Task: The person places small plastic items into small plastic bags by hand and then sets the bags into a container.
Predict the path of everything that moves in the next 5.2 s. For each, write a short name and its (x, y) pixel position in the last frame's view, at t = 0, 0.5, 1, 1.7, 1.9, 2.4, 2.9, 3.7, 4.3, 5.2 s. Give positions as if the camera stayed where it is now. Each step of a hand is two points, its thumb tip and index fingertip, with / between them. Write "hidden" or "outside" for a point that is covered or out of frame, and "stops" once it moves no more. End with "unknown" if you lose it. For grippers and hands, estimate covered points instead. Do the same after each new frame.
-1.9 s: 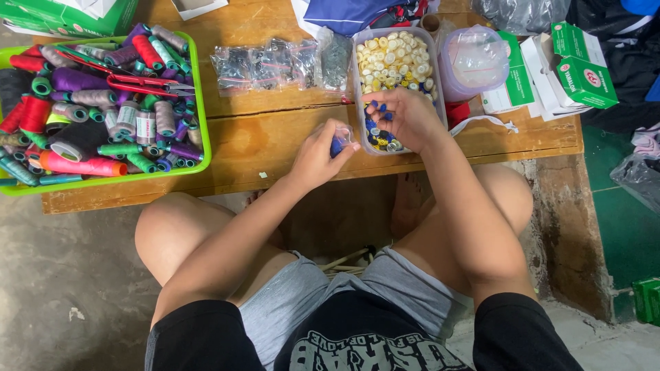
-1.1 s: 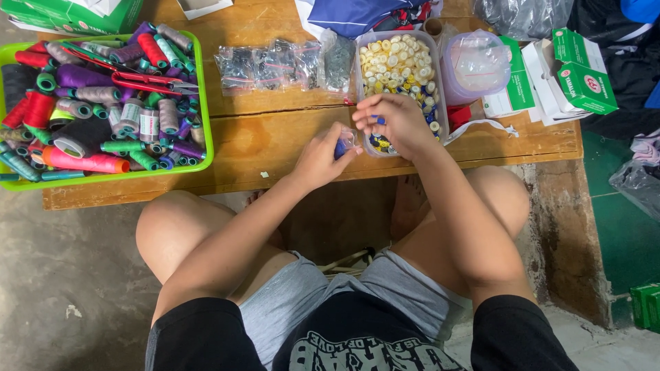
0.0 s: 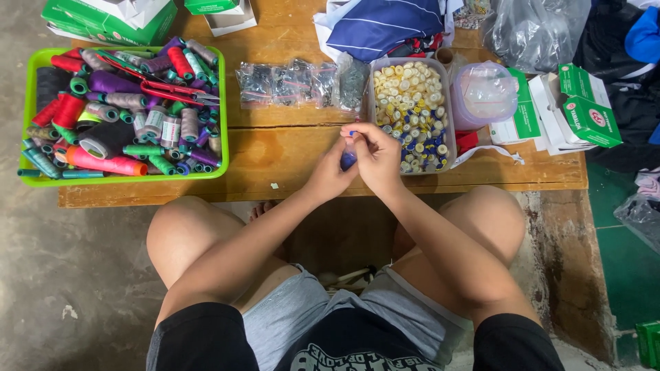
small clear plastic bag of blue buttons: (349, 157) (349, 155) (344, 146) (340, 145) (341, 145) (340, 149) (347, 152) (353, 158) stops
handful of blue buttons: (353, 134) (365, 138) (379, 142) (388, 138) (385, 139) hidden hidden hidden hidden hidden
left hand: (366, 161)/(356, 146) (364, 161)/(358, 145) (359, 152)/(351, 140) (361, 147)/(350, 136) (362, 147)/(351, 136) (361, 149)/(353, 139) (366, 156)/(358, 143) (371, 164)/(363, 151) stops
right hand: (357, 135)/(344, 129) (356, 129)/(344, 133) (364, 125)/(353, 123) (362, 129)/(363, 121) (359, 131)/(359, 125) (351, 144)/(351, 146) (444, 132)/(443, 127) (427, 151)/(424, 143) (437, 139)/(439, 134) (379, 145)/(379, 136)

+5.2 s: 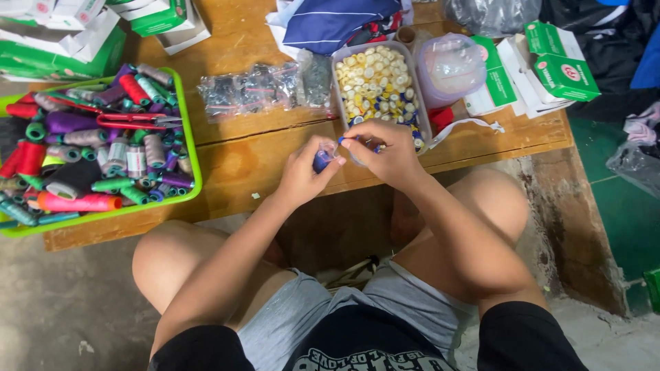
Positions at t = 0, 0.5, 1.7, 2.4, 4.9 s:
small clear plastic bag of blue buttons: (324, 158) (309, 148) (442, 135) (477, 70) (433, 84)
left hand: (342, 159)/(332, 148) (325, 144)/(319, 143) (441, 129)/(448, 134) (390, 127)/(397, 126) unknown
right hand: (347, 141)/(344, 134) (338, 119)/(336, 115) (417, 142)/(421, 114) (449, 73)/(457, 67) (414, 87)/(419, 84)

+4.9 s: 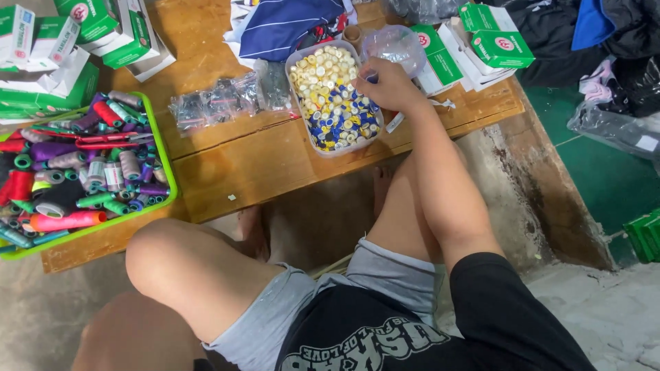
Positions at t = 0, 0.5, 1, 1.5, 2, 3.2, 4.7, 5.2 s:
small clear plastic bag of blue buttons: (371, 77) (370, 85) (356, 89) (381, 74) (380, 74) (338, 89) (286, 122) (287, 123)
right hand: (354, 82)/(360, 79) (355, 90)/(362, 88) (340, 101)/(341, 96) (364, 77)/(369, 71) (363, 65)/(362, 78) (313, 97)/(320, 89) (279, 140)/(291, 128) (276, 148)/(285, 118)

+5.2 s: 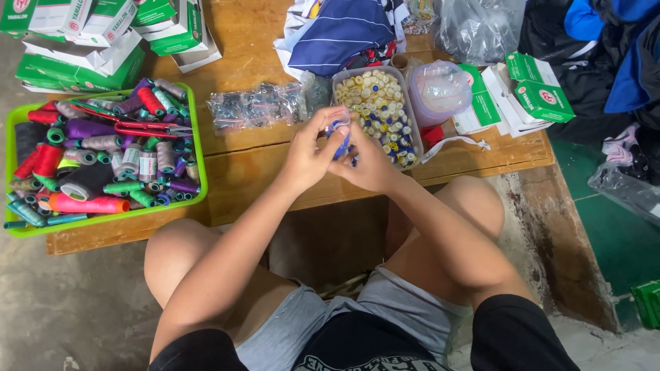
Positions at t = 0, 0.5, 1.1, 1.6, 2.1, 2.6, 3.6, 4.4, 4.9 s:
small clear plastic bag of blue buttons: (339, 140) (327, 145) (334, 141) (336, 141) (330, 138) (330, 136) (350, 144) (349, 141) (359, 124)
left hand: (345, 129)/(346, 106) (341, 143)/(344, 131) (343, 137)/(349, 123) (350, 137)/(356, 122) (342, 136)/(346, 122) (340, 141)/(342, 125) (343, 137)/(338, 137) (326, 137)/(334, 161) (384, 203)/(378, 193)
right hand: (322, 163)/(336, 135) (399, 149)/(388, 140) (385, 104)/(378, 102) (368, 117)/(366, 115) (371, 118)/(372, 113) (351, 120)/(357, 112) (331, 163)/(342, 136) (334, 150)/(336, 138) (343, 125)/(347, 116)

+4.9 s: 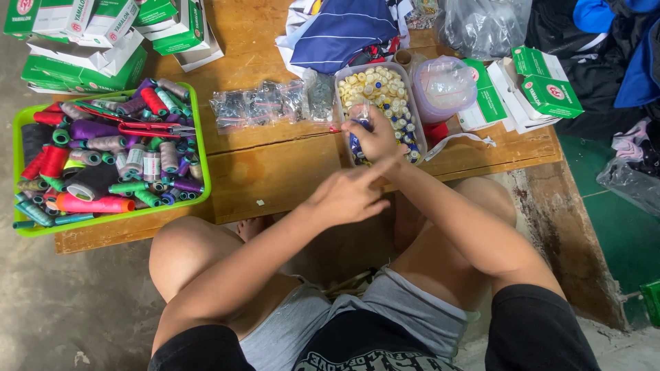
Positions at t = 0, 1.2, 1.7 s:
small clear plastic bag of blue buttons: (361, 122) (377, 128) (381, 141)
left hand: (387, 202)/(380, 192) (335, 160)/(345, 161) (326, 157)/(345, 158)
right hand: (344, 123)/(348, 114) (362, 141)/(367, 135) (380, 156)/(376, 161)

